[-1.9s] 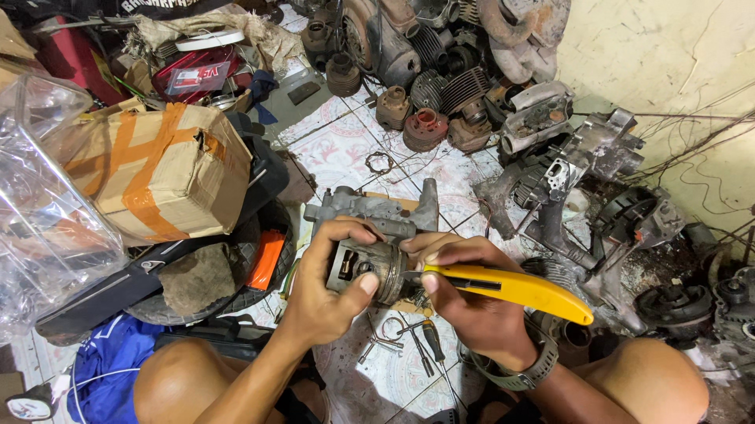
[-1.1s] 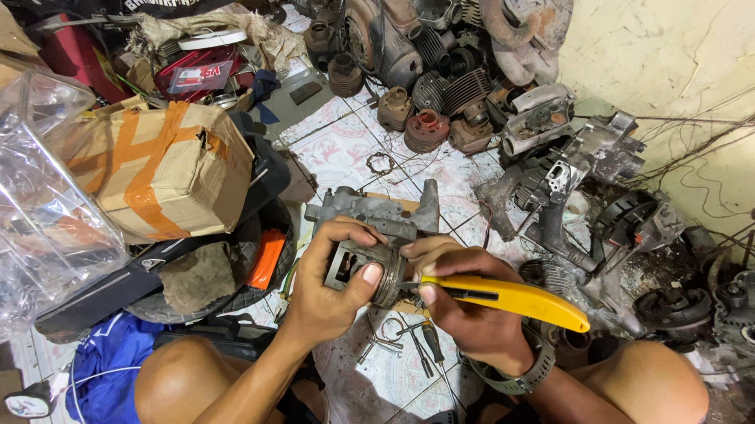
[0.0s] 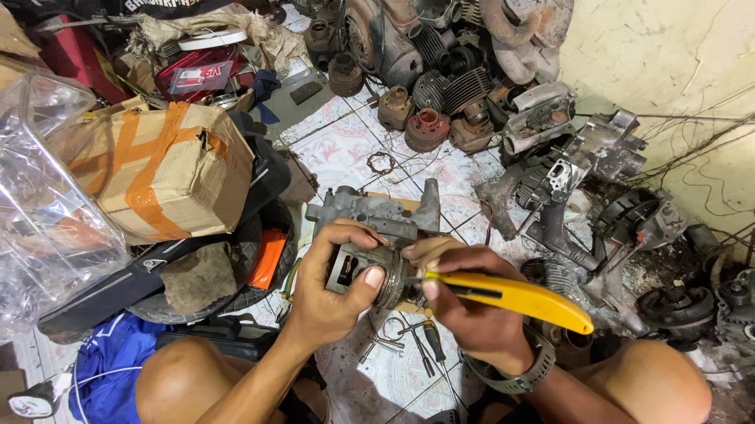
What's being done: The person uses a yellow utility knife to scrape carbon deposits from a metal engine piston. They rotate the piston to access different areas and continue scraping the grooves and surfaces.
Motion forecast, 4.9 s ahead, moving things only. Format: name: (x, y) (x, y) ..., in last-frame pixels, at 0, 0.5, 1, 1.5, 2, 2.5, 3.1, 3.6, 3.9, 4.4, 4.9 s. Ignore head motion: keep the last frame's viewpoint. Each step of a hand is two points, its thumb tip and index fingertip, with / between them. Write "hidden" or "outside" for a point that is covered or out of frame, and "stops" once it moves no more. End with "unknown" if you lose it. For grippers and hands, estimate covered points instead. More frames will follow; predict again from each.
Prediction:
yellow utility knife: (507, 294) (507, 297) (505, 299) (506, 300) (509, 292) (509, 287) (509, 288) (511, 290) (510, 294) (509, 305) (509, 310)

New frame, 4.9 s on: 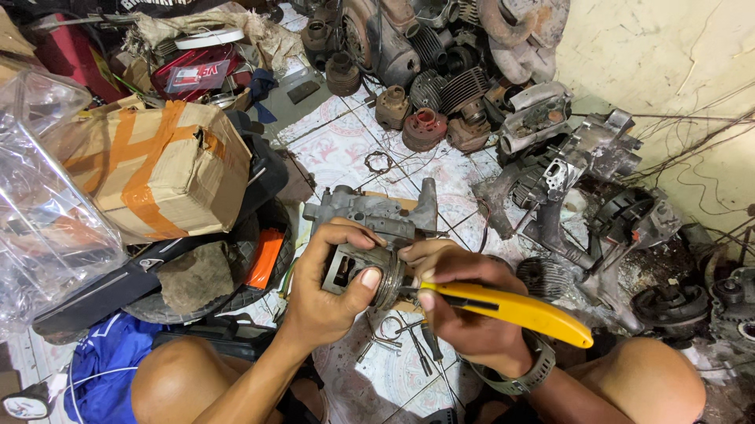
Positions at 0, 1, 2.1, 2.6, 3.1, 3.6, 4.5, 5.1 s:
yellow utility knife: (506, 306) (504, 311) (504, 303) (503, 301) (501, 294) (500, 296) (509, 284) (507, 286)
right hand: (427, 290)/(438, 277) (420, 294)/(432, 280) (424, 285)/(435, 271) (422, 283)/(434, 269) (422, 280)/(431, 265) (419, 279)/(429, 264) (432, 275)/(441, 264) (432, 278)/(438, 264)

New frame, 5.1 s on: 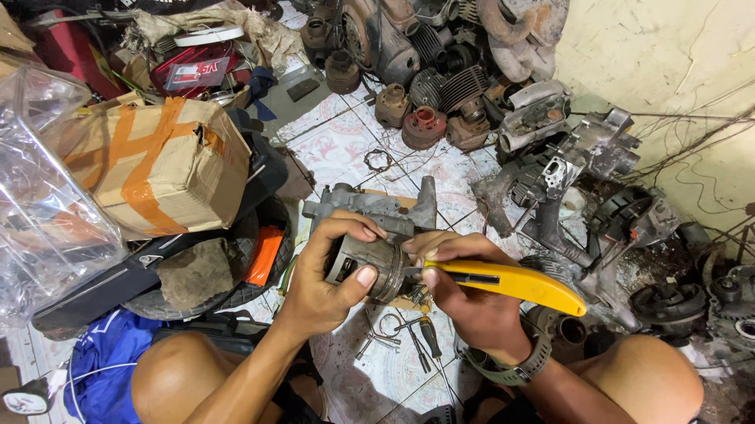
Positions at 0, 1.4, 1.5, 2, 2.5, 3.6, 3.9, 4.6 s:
yellow utility knife: (504, 280) (504, 284) (504, 292) (505, 299) (504, 301) (508, 282) (505, 289) (513, 285)

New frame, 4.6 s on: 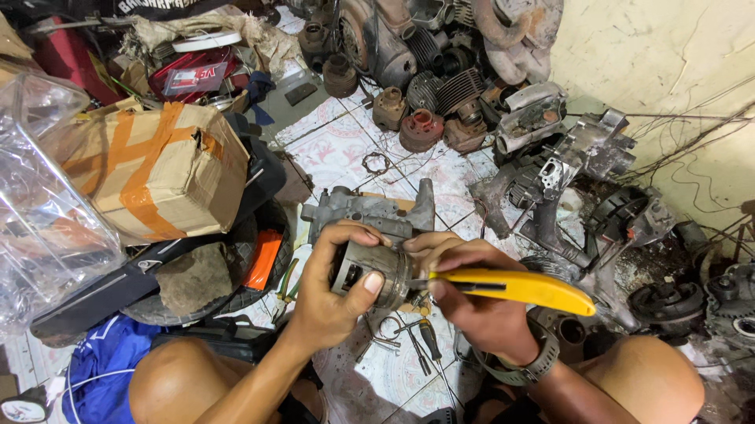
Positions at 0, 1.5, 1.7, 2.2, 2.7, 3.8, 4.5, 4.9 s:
yellow utility knife: (510, 285) (491, 277) (485, 277) (516, 273) (514, 280) (464, 289) (465, 289) (470, 302)
metal engine piston: (372, 273) (405, 285) (412, 298) (405, 280) (406, 280) (381, 271) stops
left hand: (375, 273)/(372, 243) (415, 278)/(410, 257) (401, 265)/(406, 274) (398, 276)/(414, 238) (412, 283)/(406, 234) (356, 260)/(374, 233) stops
right hand: (431, 282)/(441, 270) (427, 254)/(438, 242) (422, 254)/(432, 241) (450, 254)/(458, 238) (440, 262)/(452, 251) (414, 252)/(423, 249) (415, 248)/(424, 247) (421, 256)/(430, 255)

